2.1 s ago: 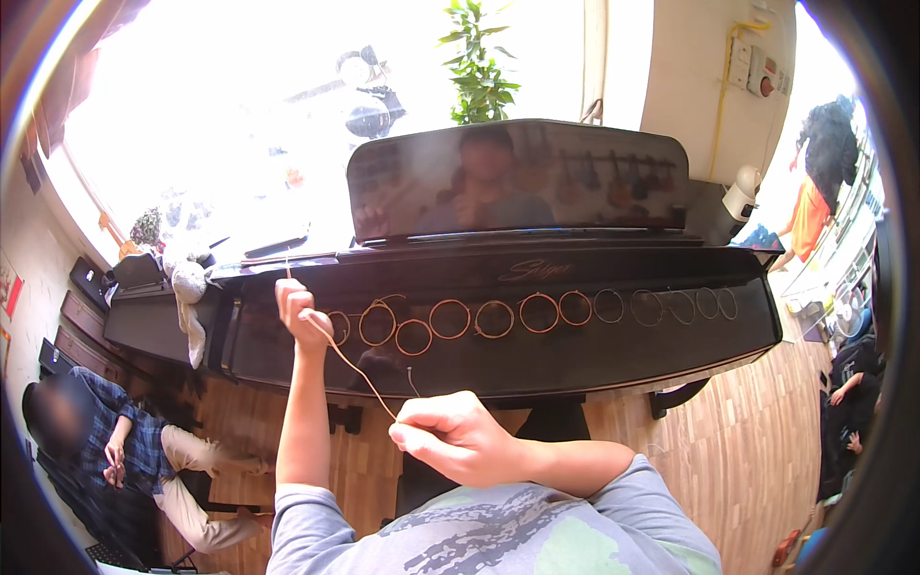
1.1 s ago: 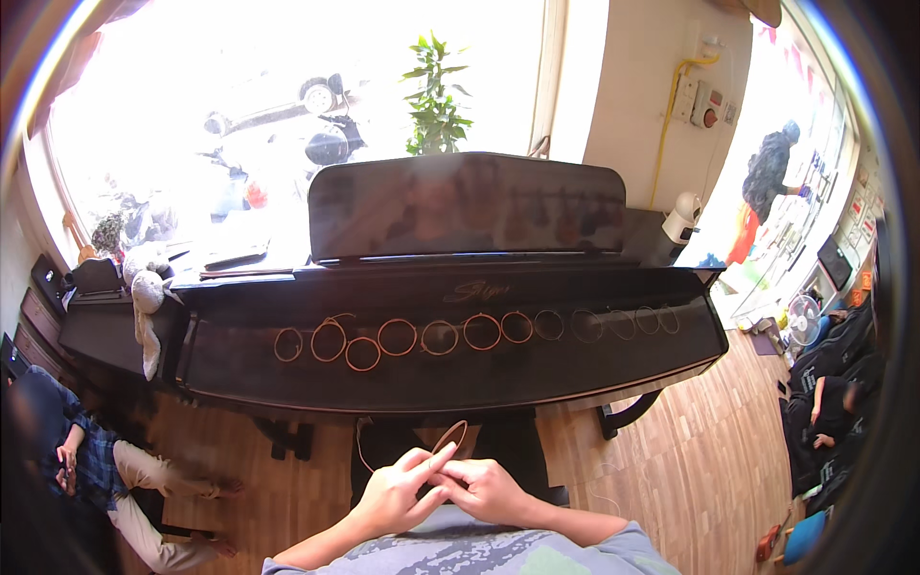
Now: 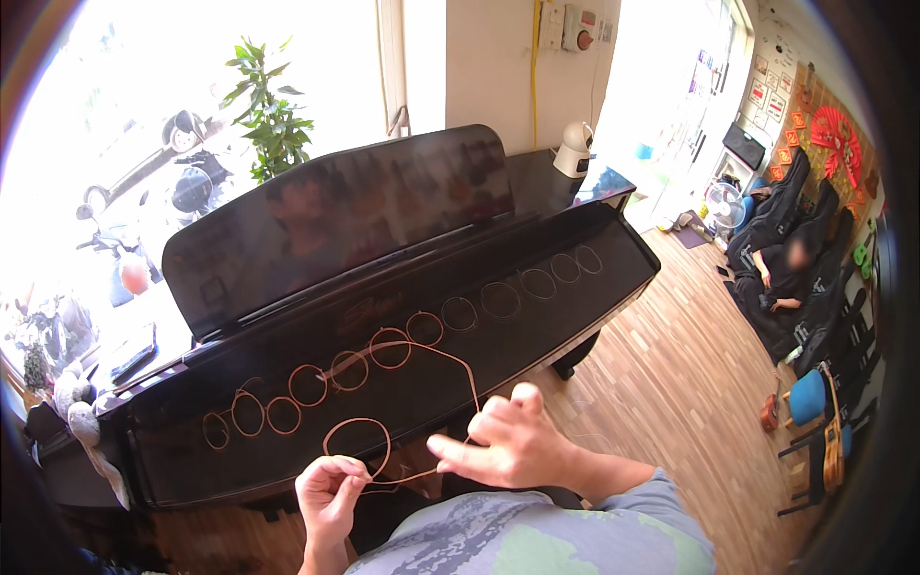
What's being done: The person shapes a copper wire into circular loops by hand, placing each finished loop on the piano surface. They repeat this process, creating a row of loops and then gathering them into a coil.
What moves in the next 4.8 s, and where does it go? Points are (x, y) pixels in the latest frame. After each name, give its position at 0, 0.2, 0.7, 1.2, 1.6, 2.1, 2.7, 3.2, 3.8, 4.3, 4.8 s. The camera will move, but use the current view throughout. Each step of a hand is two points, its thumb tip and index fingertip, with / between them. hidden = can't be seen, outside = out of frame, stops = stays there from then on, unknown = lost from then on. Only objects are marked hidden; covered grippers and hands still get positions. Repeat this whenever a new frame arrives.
copper-colored guitar string: (367, 448) (350, 469) (399, 441) (387, 408) (360, 414) (358, 432) (354, 427) (382, 447) (371, 392) (378, 460) (371, 474)
left hand: (361, 476)/(353, 473) (347, 488)/(337, 489) (386, 456)/(384, 458) (373, 435)/(372, 429) (354, 440)/(352, 434) (355, 453)/(351, 448) (342, 452)/(345, 445) (375, 458)/(377, 452) (333, 450)/(344, 456) (297, 453)/(307, 469) (397, 497)/(366, 448)
right hand: (453, 462)/(442, 450) (493, 391)/(498, 387) (502, 313)/(494, 300) (453, 480)/(394, 463) outside/(333, 558) outside (380, 419)/(364, 415) (360, 420)/(358, 407) (468, 301)/(443, 302) (435, 388)/(419, 387) (380, 374)/(363, 412)

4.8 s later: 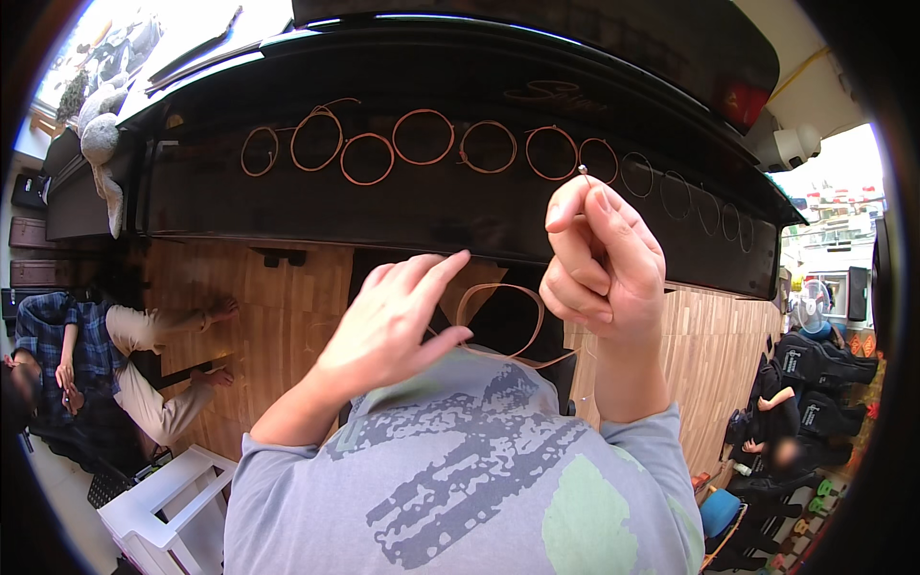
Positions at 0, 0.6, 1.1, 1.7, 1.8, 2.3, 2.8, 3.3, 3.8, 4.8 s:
copper-colored guitar string: (502, 319) (541, 297) (541, 234) (520, 275) (521, 267) (498, 233) (454, 181) (436, 241) (490, 280) (516, 266)
left hand: (462, 336)/(467, 255) (534, 355)/(546, 256) (502, 268)/(512, 277) (486, 283)/(476, 224) (526, 314)/(493, 252) (442, 202)/(470, 211) (387, 169)/(411, 166) (395, 192)/(420, 200) (473, 236)/(495, 248) (504, 246)/(499, 230)
right hand: (609, 186)/(560, 223) (687, 157)/(658, 147) (743, 199)/(718, 182) (672, 173)/(629, 170) (661, 165)/(614, 165) (525, 297)/(547, 181) (459, 320)/(457, 333) (552, 307)/(555, 305) (554, 303)/(584, 275) (535, 271)/(509, 210)

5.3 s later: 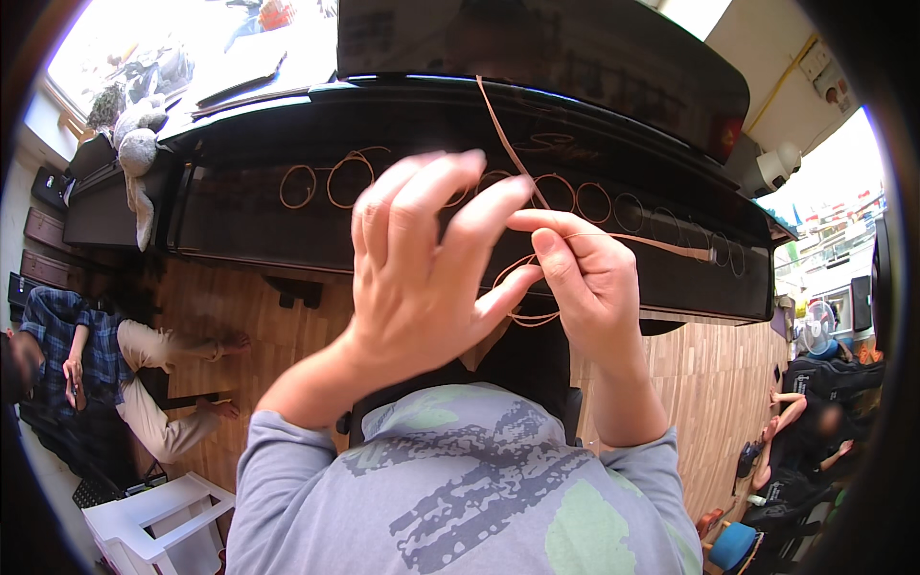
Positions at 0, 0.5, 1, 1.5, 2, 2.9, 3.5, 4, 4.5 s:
copper-colored guitar string: (532, 287) (550, 267) (527, 226) (530, 258) (523, 237) (476, 234) (507, 244) (516, 240) (510, 246)
left hand: (518, 253)/(507, 187) (540, 265)/(525, 260) (478, 191)/(494, 239) (507, 225)/(519, 269) (483, 201)/(501, 235) (437, 193)/(451, 217) (473, 204)/(485, 232) (490, 207)/(500, 236) (494, 214)/(499, 208)
right hand: (538, 235)/(515, 214) (604, 202)/(562, 219) (606, 165)/(553, 175) (570, 176)/(541, 215) (557, 181)/(521, 180) (528, 297)/(532, 276) (551, 267)/(551, 201) (542, 207)/(538, 174) (517, 223)/(500, 198)

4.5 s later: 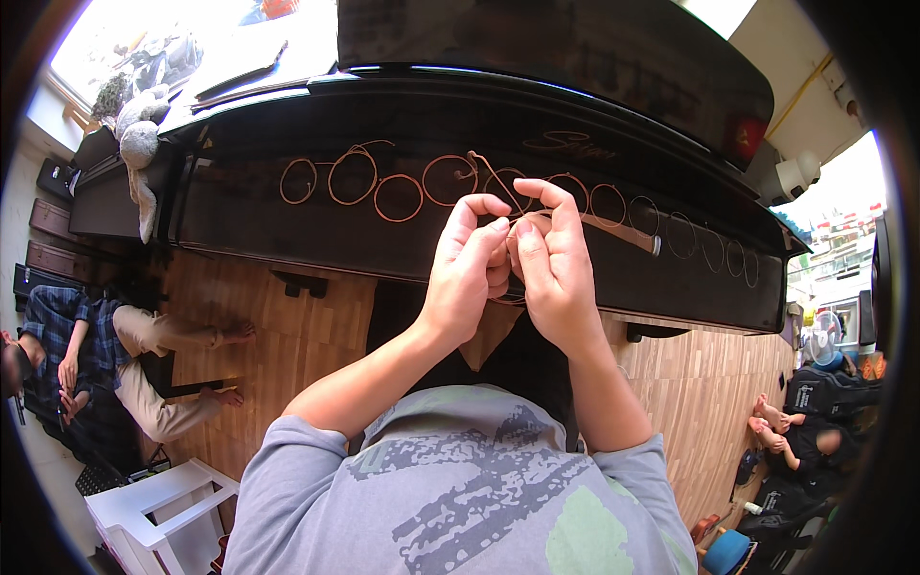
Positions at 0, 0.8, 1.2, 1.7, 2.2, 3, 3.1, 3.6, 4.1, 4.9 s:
copper-colored guitar string: (515, 252) (493, 237) (490, 235) (497, 252) (502, 253) (496, 251) (497, 251) (496, 254) (497, 254) (508, 251)
left hand: (498, 217)/(504, 210) (456, 180)/(464, 182) (460, 184)/(463, 183) (472, 190)/(522, 212) (491, 206)/(500, 210) (490, 205)/(493, 213) (489, 205)/(492, 212) (489, 204)/(494, 213) (481, 201)/(489, 209) (483, 202)/(484, 208)
right hand: (523, 227)/(506, 199) (522, 272)/(502, 265) (512, 255)/(505, 237) (519, 247)/(514, 268) (520, 249)/(516, 268) (517, 242)/(517, 221) (511, 241)/(507, 226) (513, 257)/(508, 234) (529, 275)/(524, 244) (538, 226)/(524, 217)

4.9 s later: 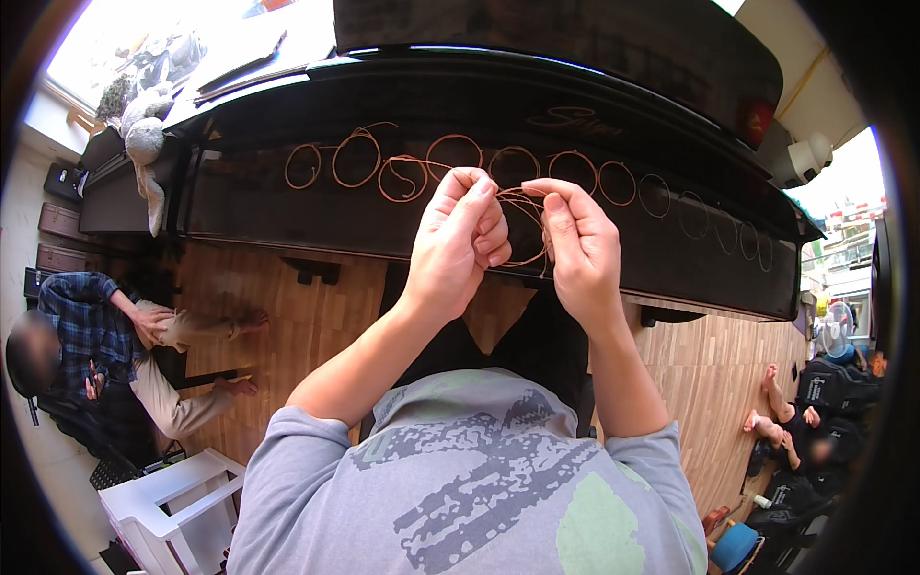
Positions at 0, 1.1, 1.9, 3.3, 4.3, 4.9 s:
copper-colored guitar string: (512, 227) (509, 230) (486, 231) (518, 232) (511, 210) (506, 216)
left hand: (485, 178)/(486, 184) (481, 183)/(480, 194) (454, 173)/(462, 186) (498, 245)/(513, 226) (486, 253)/(522, 202) (501, 268)/(507, 239)
right hand: (543, 201)/(528, 193) (538, 213)/(527, 219) (529, 226)/(531, 258) (547, 187)/(530, 200) (550, 180)/(536, 194) (550, 181)/(535, 193)

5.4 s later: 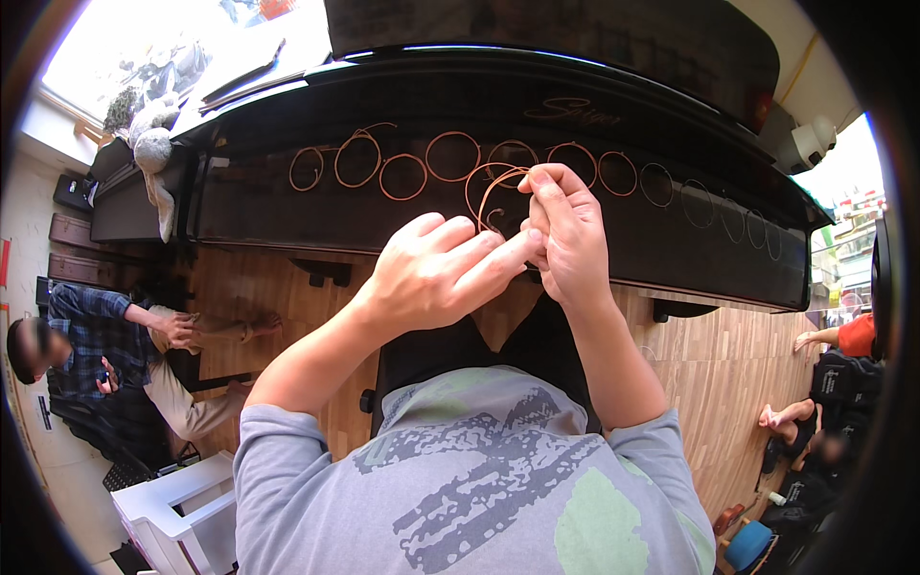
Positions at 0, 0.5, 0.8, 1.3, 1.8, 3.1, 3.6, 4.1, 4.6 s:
copper-colored guitar string: (506, 208) (486, 217) (497, 220) (524, 210) (507, 217) (500, 190) (536, 196) (481, 241) (472, 241)
left hand: (511, 269)/(509, 249) (496, 268)/(482, 269) (501, 268)/(495, 274) (474, 338)/(473, 329) (355, 222)/(381, 236) (490, 210)/(487, 195) (418, 236)/(422, 225) (480, 191)/(488, 196) (465, 187)/(469, 208)
right hand: (540, 170)/(527, 184) (512, 186)/(502, 199) (513, 188)/(507, 208) (551, 166)/(538, 186) (534, 180)/(525, 197) (537, 153)/(525, 169) (566, 151)/(555, 174) (495, 190)/(486, 204) (492, 252)/(499, 237)

